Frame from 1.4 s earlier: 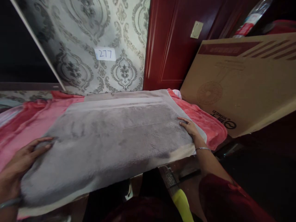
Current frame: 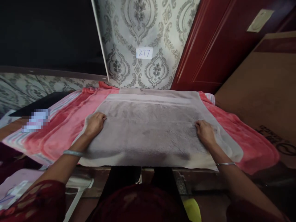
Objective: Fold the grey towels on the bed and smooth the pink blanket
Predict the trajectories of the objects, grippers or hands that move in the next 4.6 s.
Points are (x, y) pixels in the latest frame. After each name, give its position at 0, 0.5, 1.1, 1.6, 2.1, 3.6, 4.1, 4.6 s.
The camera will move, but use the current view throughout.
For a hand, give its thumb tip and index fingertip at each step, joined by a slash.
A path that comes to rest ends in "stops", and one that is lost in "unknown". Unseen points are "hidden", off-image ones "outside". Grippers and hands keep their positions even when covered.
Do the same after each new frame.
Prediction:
grey plush towel: (150, 126) (149, 129) (146, 133) (144, 134) (146, 133) (146, 149) (147, 120) (150, 110)
left hand: (105, 118)/(106, 119) (94, 115)/(95, 116) (96, 127)/(98, 127) unknown
right hand: (196, 125)/(194, 125) (210, 125)/(207, 123) (204, 137)/(200, 135) (208, 148)/(206, 142) (212, 145)/(209, 145) (287, 162)/(281, 158) outside (250, 73)/(246, 72)

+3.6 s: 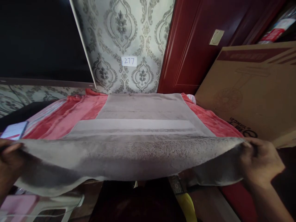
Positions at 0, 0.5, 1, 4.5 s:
grey plush towel: (136, 151) (136, 123) (138, 114) (130, 124)
right hand: (243, 143)/(240, 141) (261, 90)/(257, 87) (211, 77)/(209, 77) (180, 119)/(182, 118)

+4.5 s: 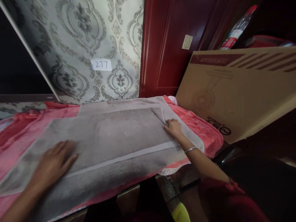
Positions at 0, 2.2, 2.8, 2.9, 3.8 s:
grey plush towel: (109, 143) (122, 143) (117, 143) (115, 144) (112, 143)
left hand: (73, 154)/(73, 145) (30, 178)/(31, 173) (108, 159)/(112, 152) (103, 159)/(112, 150) (103, 161)/(109, 156)
right hand: (165, 126)/(167, 124) (181, 137)/(180, 132) (169, 143)/(165, 139) (172, 140)/(166, 136) (179, 143)/(173, 140)

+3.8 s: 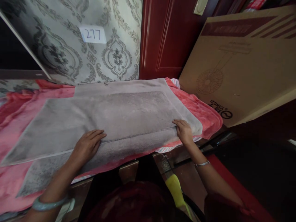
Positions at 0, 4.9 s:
grey plush towel: (109, 123) (117, 128)
left hand: (100, 139)/(106, 135) (17, 146)/(4, 149)
right hand: (177, 125)/(171, 122) (178, 117)/(180, 116)

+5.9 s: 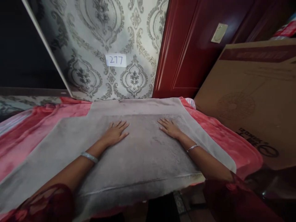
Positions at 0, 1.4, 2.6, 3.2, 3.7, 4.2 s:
grey plush towel: (125, 154) (125, 154) (125, 154) (125, 154) (121, 162) (124, 160)
left hand: (128, 132)/(129, 124) (124, 135)/(124, 125) (90, 127)/(88, 124) (115, 147)/(119, 135) stops
right hand: (160, 127)/(158, 120) (155, 125)/(155, 119) (168, 125)/(168, 120) (190, 141)/(192, 134) (209, 145)/(209, 146) (210, 148)/(212, 149)

